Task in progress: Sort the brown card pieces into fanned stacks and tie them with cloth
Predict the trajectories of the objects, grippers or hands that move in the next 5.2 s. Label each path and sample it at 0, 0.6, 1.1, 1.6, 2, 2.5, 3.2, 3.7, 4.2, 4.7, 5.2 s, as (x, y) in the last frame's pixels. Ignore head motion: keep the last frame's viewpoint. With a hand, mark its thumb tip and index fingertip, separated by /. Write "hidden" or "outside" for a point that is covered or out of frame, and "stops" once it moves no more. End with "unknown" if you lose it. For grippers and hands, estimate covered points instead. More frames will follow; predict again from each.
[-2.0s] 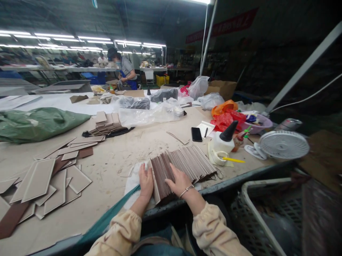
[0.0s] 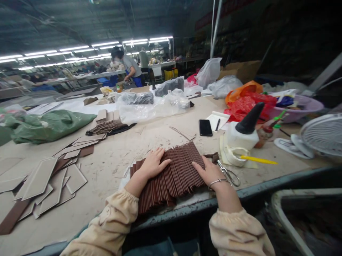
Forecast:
left hand: (169, 162)/(166, 150) (179, 221)/(177, 173) (176, 197)/(175, 171) (198, 179)/(201, 168) stops
right hand: (194, 162)/(198, 157) (194, 163)/(198, 158) (195, 163)/(197, 158) (206, 172)/(199, 162) (210, 168)/(202, 163) (205, 173)/(200, 161) (204, 173)/(200, 161) (205, 171)/(200, 161) (206, 171)/(201, 160) (213, 169)/(203, 165) (202, 177)/(200, 165)

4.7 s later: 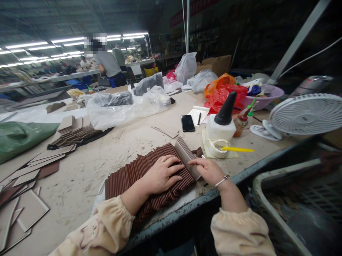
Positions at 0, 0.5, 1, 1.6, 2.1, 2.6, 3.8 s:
left hand: (181, 179)/(186, 167) (182, 180)/(184, 166) (181, 180)/(180, 170) (180, 180)/(180, 171) (179, 180)/(181, 171) (179, 180)/(182, 174) (174, 176)/(177, 174)
right hand: (197, 167)/(187, 164) (185, 178)/(183, 164) (185, 178)/(184, 163) (186, 178)/(183, 163) (187, 177)/(182, 162) (189, 176)/(182, 159) (183, 187)/(187, 179)

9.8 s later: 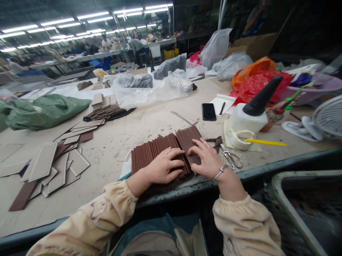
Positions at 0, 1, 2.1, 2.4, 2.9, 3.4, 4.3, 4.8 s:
left hand: (180, 172)/(184, 167) (180, 172)/(184, 166) (179, 173)/(183, 168) (174, 174)/(181, 171) (174, 175)/(182, 173) (174, 175)/(183, 172) (169, 174)/(177, 173) (165, 181)/(175, 179)
right hand: (194, 165)/(189, 157) (193, 164)/(185, 148) (193, 165)/(187, 164) (193, 165)/(187, 164) (193, 165)/(187, 164) (184, 165)/(188, 164) (189, 163)/(185, 164) (183, 167)/(182, 165)

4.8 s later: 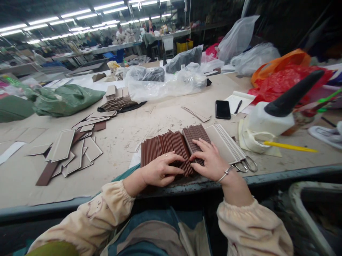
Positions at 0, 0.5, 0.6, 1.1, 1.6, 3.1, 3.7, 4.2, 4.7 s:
left hand: (173, 175)/(185, 175) (174, 176)/(185, 174) (174, 176)/(185, 174) (176, 175)/(188, 174) (169, 169)/(177, 168) (169, 175)/(180, 171) (161, 171)/(170, 170) (161, 178)/(171, 175) (162, 178)/(171, 175)
right hand: (193, 164)/(191, 162) (193, 164)/(191, 162) (193, 164)/(191, 162) (187, 165)/(192, 162) (191, 164)/(185, 158) (190, 163)/(186, 162) (184, 162)/(187, 159) stops

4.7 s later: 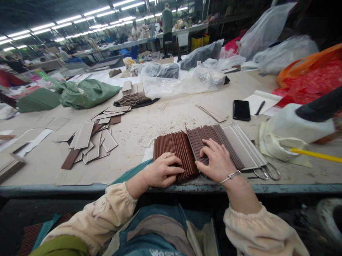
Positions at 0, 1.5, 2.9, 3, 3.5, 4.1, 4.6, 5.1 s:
small stack of brown cards: hidden (165, 156) (162, 162) (163, 163) (173, 162) (169, 162) (126, 162) (125, 152)
left hand: (175, 174)/(185, 173) (166, 178)/(175, 176) (165, 159)/(156, 149) (167, 159)/(157, 148) (180, 160)/(161, 139) (180, 159)/(160, 139) (142, 153)/(131, 133) unknown
right hand: (198, 161)/(202, 159) (190, 161)/(192, 147) (183, 162)/(189, 144) (183, 162)/(189, 144) (184, 162)/(189, 144) (186, 162)/(190, 144) (186, 159)/(191, 144) (185, 163)/(189, 144)

